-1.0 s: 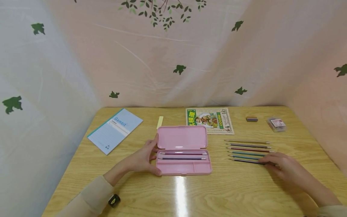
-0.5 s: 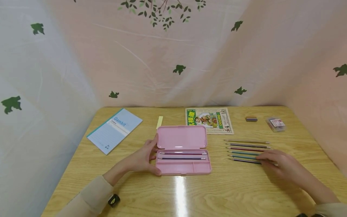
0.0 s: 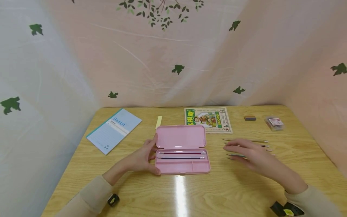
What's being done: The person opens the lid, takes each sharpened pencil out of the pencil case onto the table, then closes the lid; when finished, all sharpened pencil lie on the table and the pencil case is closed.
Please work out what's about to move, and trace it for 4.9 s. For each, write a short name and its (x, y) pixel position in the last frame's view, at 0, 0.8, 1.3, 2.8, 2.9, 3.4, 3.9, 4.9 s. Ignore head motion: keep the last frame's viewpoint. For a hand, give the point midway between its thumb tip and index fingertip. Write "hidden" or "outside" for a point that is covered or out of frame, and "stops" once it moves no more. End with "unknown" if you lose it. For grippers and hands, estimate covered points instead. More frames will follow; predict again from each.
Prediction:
right hand: (228, 154) (195, 155) (190, 155) (189, 157) (189, 157) (189, 157) (189, 157) (191, 155)

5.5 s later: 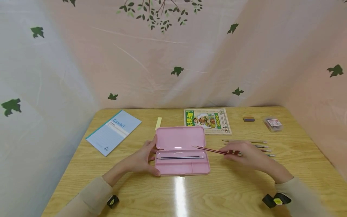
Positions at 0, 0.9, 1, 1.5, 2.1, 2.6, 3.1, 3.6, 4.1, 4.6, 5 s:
red striped pencil: (216, 151) (246, 158) (246, 158) (250, 164) (251, 164) stops
right hand: (222, 155) (249, 161) (250, 161) (258, 166) (261, 167) (260, 167) (257, 164) (240, 163) (210, 158) (197, 157) (191, 158)

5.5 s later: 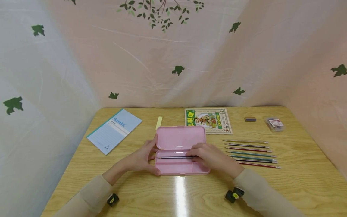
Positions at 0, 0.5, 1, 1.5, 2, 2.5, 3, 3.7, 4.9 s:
dark blue striped pencil: (181, 157) (181, 157) (181, 158) (181, 159) (181, 159) (191, 157) (220, 157) (246, 166) (254, 168)
right hand: (190, 157) (189, 157) (188, 158) (188, 157) (189, 157) (204, 156) (232, 159) (257, 167) (262, 168)

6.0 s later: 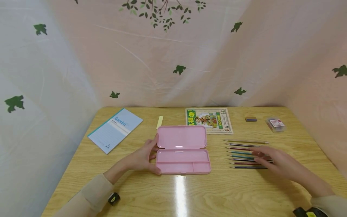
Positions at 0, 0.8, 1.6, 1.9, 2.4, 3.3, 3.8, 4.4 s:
pink pencil case: (183, 151) (183, 151) (183, 151) (183, 151) (183, 152) (183, 159) stops
left hand: (161, 151) (160, 150) (159, 150) (160, 150) (160, 150) (164, 158) (164, 160) (165, 161)
right hand: (252, 155) (215, 139) (208, 137) (208, 137) (210, 135) (205, 150) (204, 153) (203, 155)

